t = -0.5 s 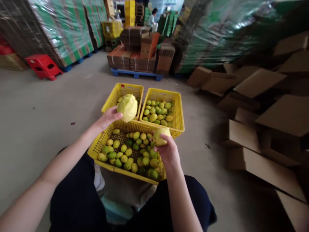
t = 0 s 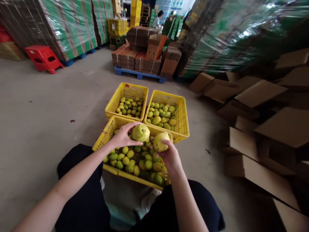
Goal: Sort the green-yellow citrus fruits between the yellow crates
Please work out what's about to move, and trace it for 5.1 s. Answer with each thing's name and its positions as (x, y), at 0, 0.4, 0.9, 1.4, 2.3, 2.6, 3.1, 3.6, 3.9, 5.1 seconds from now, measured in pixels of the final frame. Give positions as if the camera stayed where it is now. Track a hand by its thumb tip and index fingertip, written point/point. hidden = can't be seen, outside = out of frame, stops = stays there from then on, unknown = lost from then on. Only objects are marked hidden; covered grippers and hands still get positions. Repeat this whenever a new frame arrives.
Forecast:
large bumpy green-yellow citrus: (141, 133) (140, 132) (139, 137) (137, 137) (138, 134) (139, 135) (144, 139) (150, 146) (157, 145) (154, 137)
smooth yellow citrus: (161, 142) (160, 137) (157, 137) (155, 138) (151, 139) (149, 141) (145, 139) (140, 138) (141, 138) (137, 134)
left hand: (142, 144)/(142, 124) (143, 144)/(141, 126) (139, 151)/(141, 131) (138, 150)/(140, 132) (137, 136)/(145, 133) (137, 132)/(147, 134) (147, 149)/(147, 137) (143, 138)/(145, 133) (143, 138)/(142, 128) (143, 143)/(141, 125)
right hand: (160, 137)/(158, 136) (166, 133)/(162, 133) (153, 149)/(160, 129) (150, 148)/(158, 129) (148, 140)/(153, 128) (151, 136)/(151, 131) (145, 144)/(146, 133) (158, 143)/(147, 138) (168, 141)/(153, 135) (147, 143)/(158, 129)

